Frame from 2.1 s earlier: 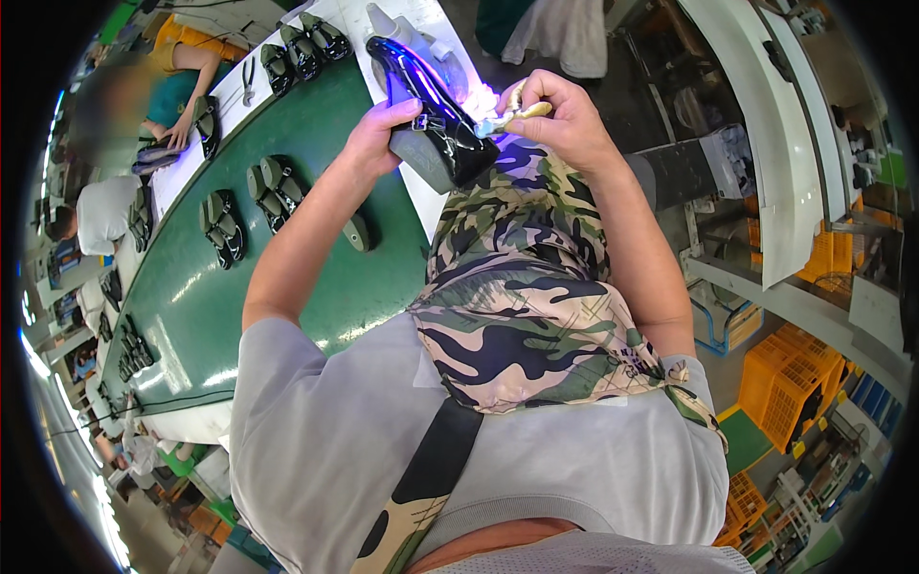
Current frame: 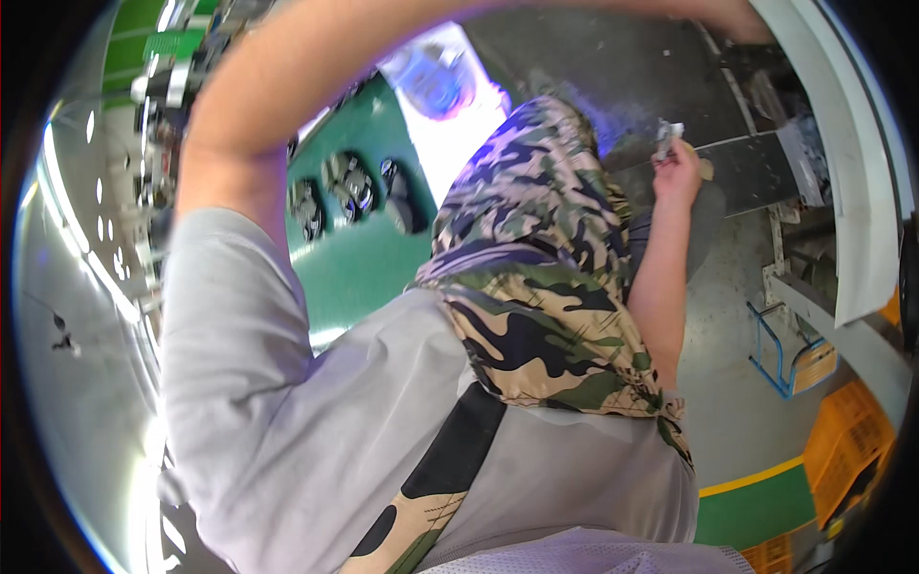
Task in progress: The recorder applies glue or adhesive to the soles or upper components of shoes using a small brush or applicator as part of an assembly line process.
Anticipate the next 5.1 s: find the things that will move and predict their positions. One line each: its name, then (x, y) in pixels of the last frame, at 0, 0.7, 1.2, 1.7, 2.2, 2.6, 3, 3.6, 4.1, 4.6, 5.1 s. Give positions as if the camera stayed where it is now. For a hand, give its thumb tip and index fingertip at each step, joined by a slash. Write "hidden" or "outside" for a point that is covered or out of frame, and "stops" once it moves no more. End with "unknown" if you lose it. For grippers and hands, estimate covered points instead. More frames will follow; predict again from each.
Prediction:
small glue brush with yellowish handle: (671, 141) (653, 135) (546, 72) (456, 56) (440, 83) (417, 75) (435, 54) (479, 32) (472, 66) (479, 117) (527, 100)
black patent shoe on a last: (399, 197) (413, 192) (381, 135) (388, 160) (399, 158) (428, 129) (452, 122) (477, 137) (468, 138) (465, 115) (466, 105)
right hand: (679, 144)/(679, 143) (660, 126)/(662, 128) (545, 65)/(554, 63) (449, 62)/(464, 51) (433, 82)/(448, 71) (409, 80)/(425, 66) (429, 63)/(445, 50) (472, 39)/(487, 29) (472, 72)/(483, 61) (480, 127)/(495, 113) (526, 108)/(543, 103)

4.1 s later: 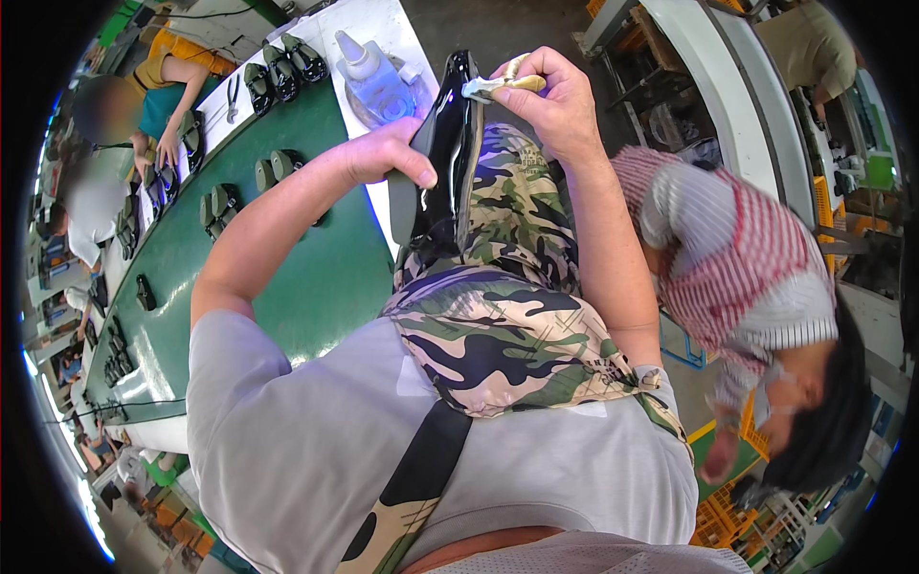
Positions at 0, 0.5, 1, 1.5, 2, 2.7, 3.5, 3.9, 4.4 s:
small glue brush with yellowish handle: (503, 86) (498, 137) (539, 127) (564, 130) (567, 112) (632, 163) (625, 167) (614, 150) (618, 143)
black patent shoe on a last: (445, 155) (434, 130) (428, 120) (431, 97) (445, 77) (662, 16) (742, 29) stops
black patent shoe on a last: (289, 169) (289, 169) (289, 169) (289, 169) (289, 169) (289, 169) (289, 169) (320, 173) (334, 211)
left hand: (430, 180)/(467, 152) (428, 132)/(447, 116) (421, 117)/(441, 95) (459, 121)/(456, 84) (517, 114)/(510, 72) (716, 43)/(705, 26) (364, 203)/(340, 187) (333, 172)/(302, 178) (336, 209)/(325, 200)
right hand: (500, 91)/(517, 84) (497, 147)/(517, 136) (538, 134)/(553, 132) (561, 130)/(574, 131) (565, 107)/(578, 113) (630, 158)/(632, 165) (632, 164)/(630, 167) (624, 144)/(623, 146) (626, 135)/(626, 139)

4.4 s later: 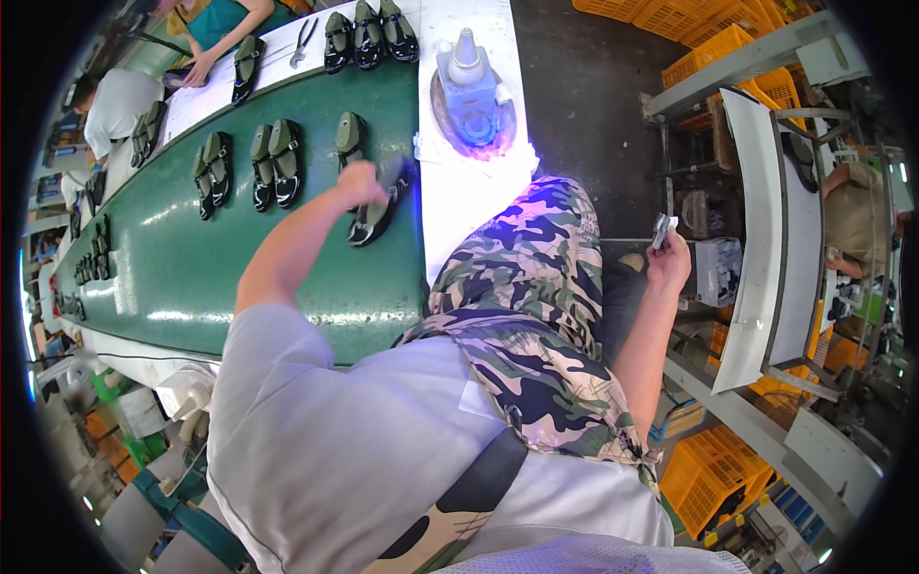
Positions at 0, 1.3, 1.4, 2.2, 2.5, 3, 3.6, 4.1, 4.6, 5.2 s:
small glue brush with yellowish handle: (663, 232) (630, 162) (634, 165) (644, 185) (661, 176) (655, 178) (605, 210) (618, 241) (632, 230) (676, 238)
black patent shoe on a last: (379, 204) (521, 150) (527, 194) (574, 206) (575, 198) (559, 230) (557, 217) (558, 188) (580, 168) (736, 150)
left hand: (378, 201)/(369, 186) (533, 183)/(543, 135) (536, 182)/(545, 139) (561, 205)/(592, 165) (535, 232)/(554, 192) (518, 263)/(550, 230) (531, 235)/(559, 213) (544, 194)/(563, 170) (579, 195)/(584, 157) (722, 173)/(728, 141)
right hand: (673, 229)/(671, 232) (625, 167)/(637, 167) (627, 166)/(639, 167) (635, 187)/(651, 187) (653, 181)/(664, 181) (649, 180)/(663, 185) (598, 215)/(620, 218) (611, 248)/(628, 245) (628, 227)/(637, 231) (676, 237)/(675, 241)

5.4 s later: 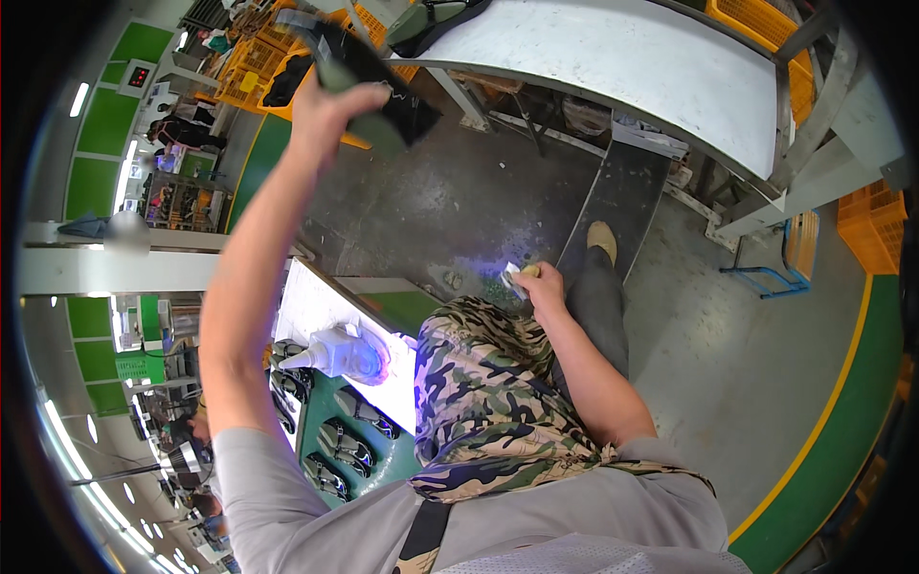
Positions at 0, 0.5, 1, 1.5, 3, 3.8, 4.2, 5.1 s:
small glue brush with yellowish handle: (518, 276) (525, 262) (541, 258) (548, 263) (398, 326) (375, 372) (358, 342) (425, 374)
black patent shoe on a last: (362, 82) (402, 65) (440, 52) (474, 42) hidden hidden hidden hidden
black patent shoe on a last: (368, 412) (368, 412) (368, 412) (386, 391) (349, 390) (395, 400) (405, 377) (398, 372)
left hand: (382, 94)/(366, 72) (485, 41)/(468, 19) (351, 405)/(353, 413) (383, 383)/(371, 389) (383, 398)/(361, 375) (392, 390)/(372, 374) (420, 416)/(405, 377) (392, 379)/(397, 352)
right hand: (514, 272)/(524, 271) (521, 263)/(531, 258) (540, 251)/(546, 250) (545, 254)/(550, 254) (400, 332)/(404, 318) (374, 379)/(379, 363) (360, 350)/(362, 336) (428, 378)/(430, 365)

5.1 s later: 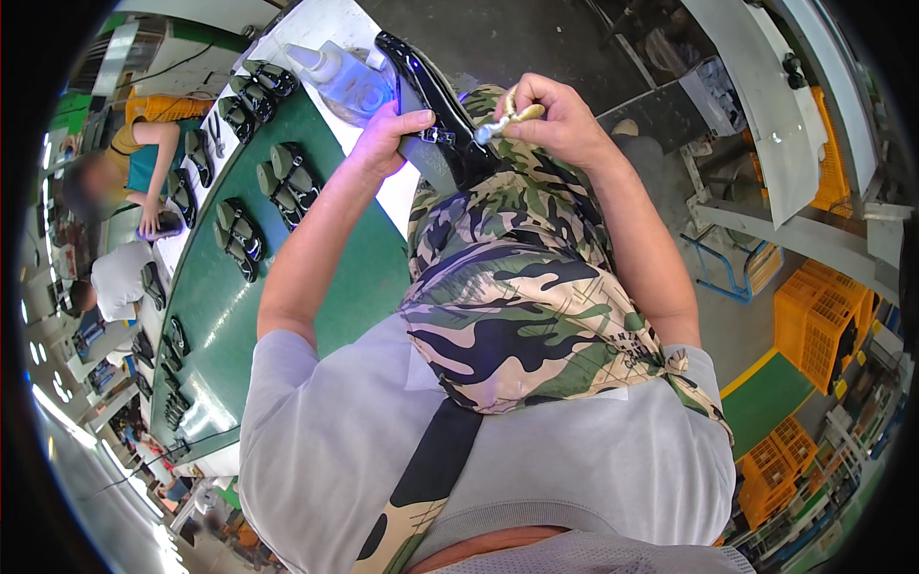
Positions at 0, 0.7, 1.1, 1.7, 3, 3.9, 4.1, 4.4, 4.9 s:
small glue brush with yellowish handle: (508, 122) (555, 94) (599, 91) (583, 111) (505, 67) (388, 95) (386, 95) (404, 89) (436, 54)
black patent shoe on a last: (435, 115) (441, 67) outside hidden hidden hidden hidden hidden hidden
black patent shoe on a last: (294, 177) (294, 177) (294, 177) (294, 177) (319, 171) (350, 265) (354, 266) (351, 278) (313, 142)
left hand: (430, 116)/(442, 94) (471, 96)/(448, 60) (530, 12)/outside unknown
right hand: (509, 130)/(525, 115) (545, 95)/(559, 95) (595, 87)/(602, 93) (576, 106)/(583, 111) (507, 63)/(514, 61) (392, 94)/(389, 91) (390, 93)/(386, 91) (404, 91)/(411, 84) (443, 47)/(450, 44)

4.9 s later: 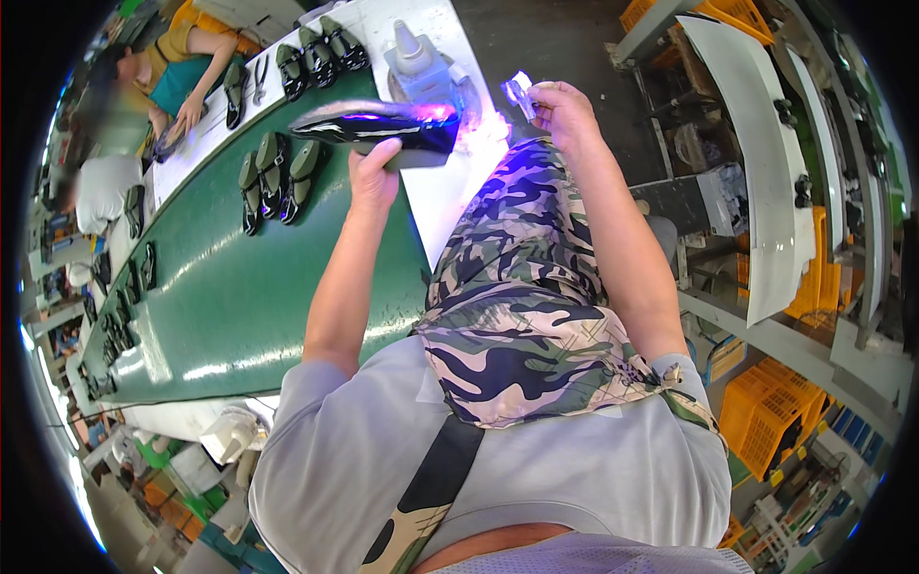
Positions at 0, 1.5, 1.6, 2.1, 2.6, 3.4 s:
small glue brush with yellowish handle: (521, 95) (546, 73) (549, 73) (560, 73) (539, 112) (574, 163)
black patent shoe on a last: (376, 131) (490, 139) (493, 148) (494, 164) (492, 170) (489, 140)
left hand: (395, 147)/(382, 117) (470, 190)/(472, 147) (468, 199)/(477, 149) (470, 218)/(493, 159) (480, 198)/(503, 153) (467, 140)/(479, 120)
right hand: (531, 91)/(537, 90) (539, 81)/(552, 73) (542, 79)/(556, 73) (554, 79)/(571, 74) (536, 119)/(554, 116) (570, 175)/(586, 167)

